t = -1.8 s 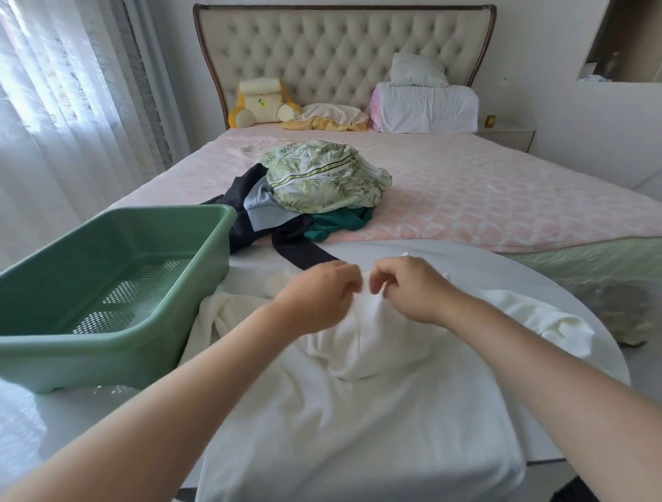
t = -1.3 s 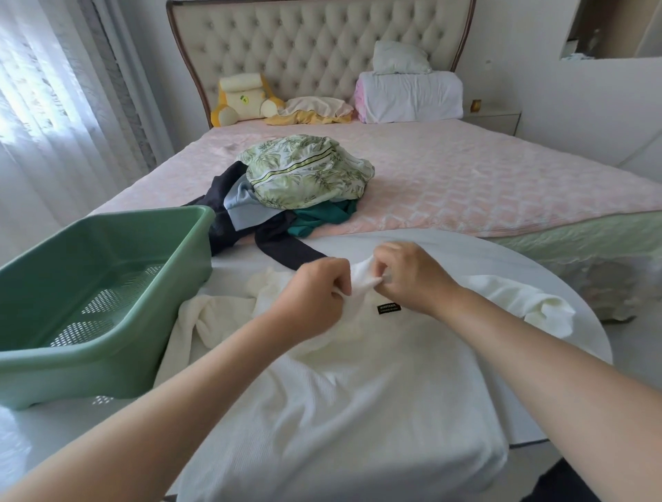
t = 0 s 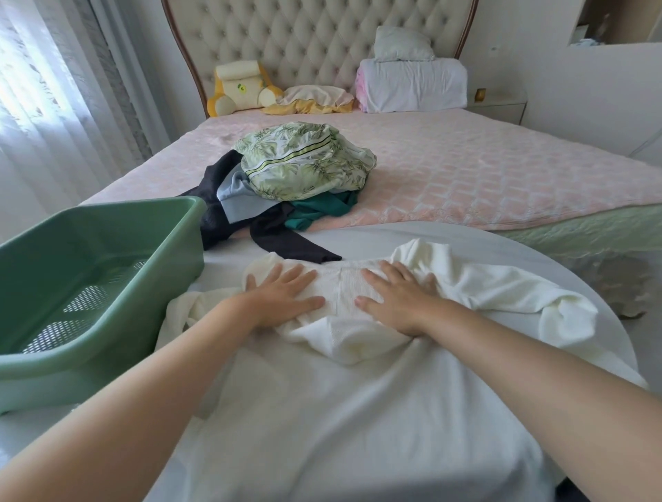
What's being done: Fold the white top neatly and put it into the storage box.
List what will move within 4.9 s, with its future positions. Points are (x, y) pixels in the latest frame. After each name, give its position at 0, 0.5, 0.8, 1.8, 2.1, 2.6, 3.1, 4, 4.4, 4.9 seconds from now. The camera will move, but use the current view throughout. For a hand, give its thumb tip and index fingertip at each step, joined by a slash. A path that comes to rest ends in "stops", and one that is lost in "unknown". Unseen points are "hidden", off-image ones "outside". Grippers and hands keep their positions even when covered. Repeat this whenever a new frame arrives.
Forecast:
white hooded top: (357, 378) (365, 351) (373, 363) (341, 338) (316, 352) (365, 350) (374, 357) (375, 358) (367, 355) (363, 354)
left hand: (323, 299)/(315, 270) (335, 280)/(343, 275) (366, 329)/(349, 279) (184, 264)/(209, 254) (167, 273)/(209, 260) (238, 256)/(260, 234) (275, 289)/(294, 287) (275, 254)/(278, 259) (310, 269)/(310, 255) (313, 295)/(316, 275)
right hand: (357, 296)/(365, 266) (362, 272)/(366, 253) (349, 287)/(351, 280) (148, 394)/(201, 369) (194, 290)/(185, 294) (368, 221)/(386, 239) (349, 296)/(340, 291) (359, 253)/(363, 258) (354, 240)/(352, 233) (346, 282)/(345, 271)

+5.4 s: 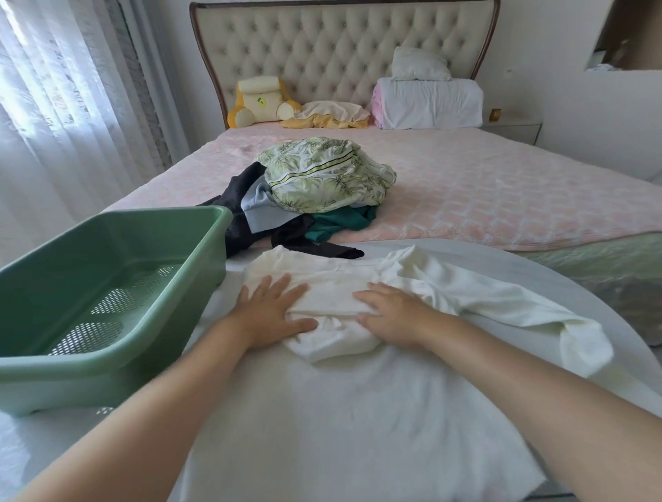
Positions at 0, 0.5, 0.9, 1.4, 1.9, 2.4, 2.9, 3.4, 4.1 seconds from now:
white hooded top: (357, 367) (370, 362) (374, 355) (374, 354) (367, 359) (373, 354) (372, 340) (372, 350) (345, 362)
left hand: (314, 321)/(306, 282) (390, 294)/(394, 283) (429, 308)/(431, 285) (409, 249)/(410, 262) (403, 295)/(407, 272) (467, 290)/(474, 270) (474, 260)/(479, 263) (452, 267)/(452, 239) (311, 307)/(315, 261)
right hand: (357, 312)/(354, 290) (456, 304)/(467, 305) (500, 290)/(500, 293) (429, 244)/(439, 262) (408, 305)/(402, 284) (526, 323)/(523, 289) (531, 295)/(527, 283) (474, 247)/(463, 236) (342, 255)/(345, 259)

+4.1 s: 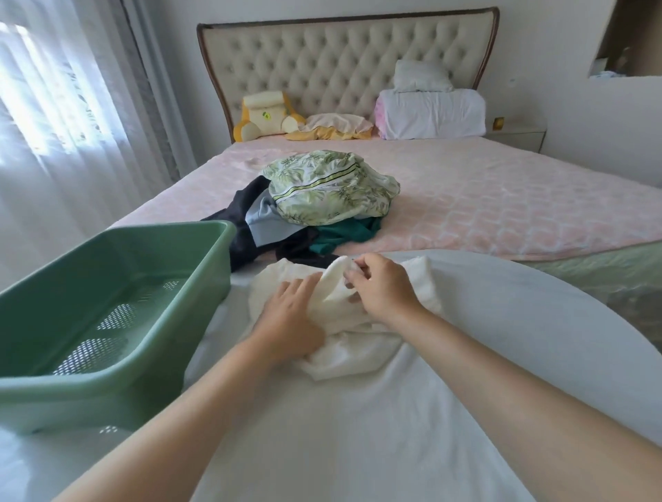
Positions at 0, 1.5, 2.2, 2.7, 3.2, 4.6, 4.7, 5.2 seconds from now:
white hooded top: (352, 378) (359, 375) (361, 378) (360, 382) (346, 386) (347, 385) (349, 383) (380, 377)
left hand: (316, 321)/(320, 275) (297, 285)/(295, 294) (304, 326)/(324, 293) (275, 317)/(287, 296) (240, 325)/(253, 314) (278, 313)/(293, 310) (278, 320)/(294, 302) (293, 310)/(301, 314)
right hand: (347, 269)/(350, 273) (404, 277)/(405, 283) (396, 313)/(367, 284) (382, 323)/(384, 303) (298, 330)/(284, 318) (297, 302)/(305, 316) (316, 298)/(319, 289) (349, 306)/(342, 291)

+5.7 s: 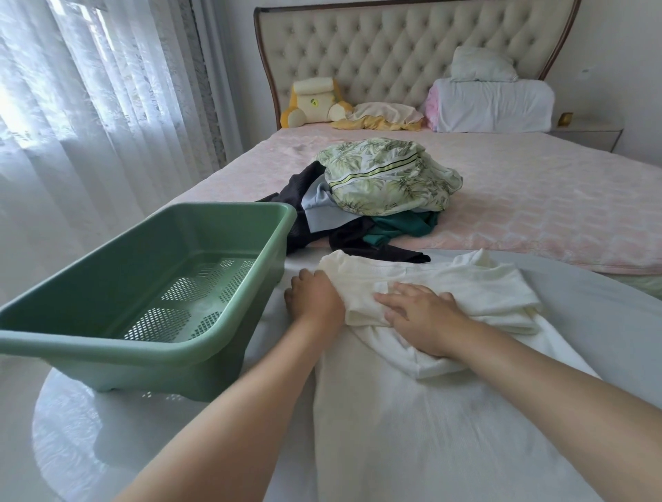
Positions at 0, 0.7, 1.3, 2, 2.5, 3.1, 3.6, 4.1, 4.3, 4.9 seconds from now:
white hooded top: (429, 378) (453, 374) (463, 379) (433, 372) (418, 363) (419, 360) (425, 373) (434, 374) (435, 374) (423, 382)
left hand: (322, 291)/(319, 281) (406, 285)/(406, 253) (408, 283)/(404, 262) (385, 320)/(387, 265) (389, 306)/(385, 269) (360, 385)/(345, 351) (365, 328)/(361, 336) (354, 462)/(366, 416) (344, 400)/(352, 400) (381, 406)/(386, 368)
right hand: (385, 306)/(374, 290) (435, 258)/(419, 262) (448, 271)/(432, 259) (417, 339)/(410, 282) (403, 305)/(402, 265) (387, 391)/(358, 371) (413, 324)/(400, 334) (423, 369)/(431, 327) (400, 400)/(402, 371) (388, 405)/(374, 330)

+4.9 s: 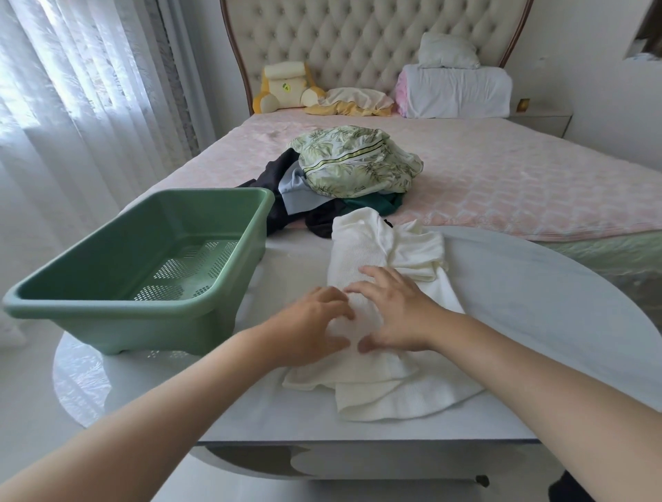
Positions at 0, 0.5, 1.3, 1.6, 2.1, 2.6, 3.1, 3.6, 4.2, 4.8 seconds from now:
white hooded top: (383, 326) (390, 357) (373, 365) (377, 360) (380, 358) (384, 353) (366, 355) (358, 356) (363, 352) (363, 325)
left hand: (350, 346)/(354, 318) (347, 373)/(355, 355) (364, 293)/(357, 263) (371, 289)/(366, 271) (384, 307)/(371, 273) (362, 321)/(359, 265) (324, 267)/(335, 275) (334, 244)/(343, 230) (342, 259)/(341, 245) (344, 278)/(347, 248)
right hand: (356, 346)/(344, 290) (373, 287)/(367, 285) (379, 302)/(382, 269) (431, 274)/(436, 264) (425, 288)/(421, 272) (403, 249)/(392, 235) (354, 275)/(346, 236) (322, 314)/(342, 262) (333, 307)/(348, 263) (344, 325)/(350, 277)

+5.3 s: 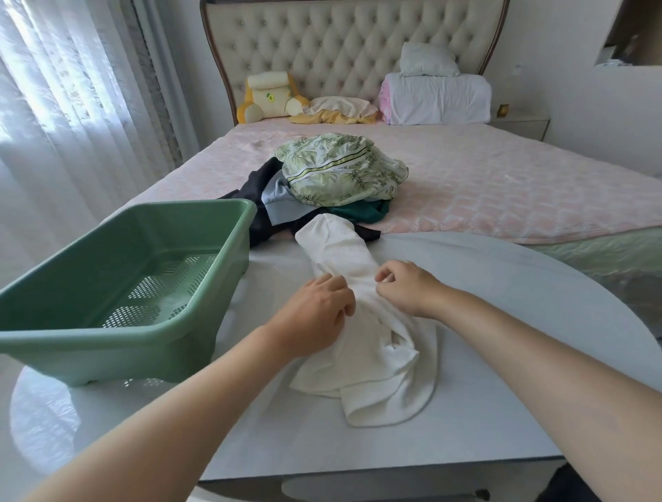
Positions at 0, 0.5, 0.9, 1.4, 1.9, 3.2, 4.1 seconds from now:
white hooded top: (360, 326) (380, 327) (364, 334) (353, 338) (350, 340) (345, 291) (354, 284)
left hand: (336, 308)/(347, 311) (395, 403)/(412, 352) (303, 294)/(325, 297) (337, 372)/(354, 317) (327, 373)/(343, 335) (313, 285)/(301, 262) (352, 303)/(358, 282)
right hand: (377, 288)/(375, 281) (407, 327)/(409, 314) (366, 344)/(370, 339) (369, 340)/(358, 339) (401, 359)/(360, 343) (378, 293)/(369, 276) (389, 278)/(382, 265)

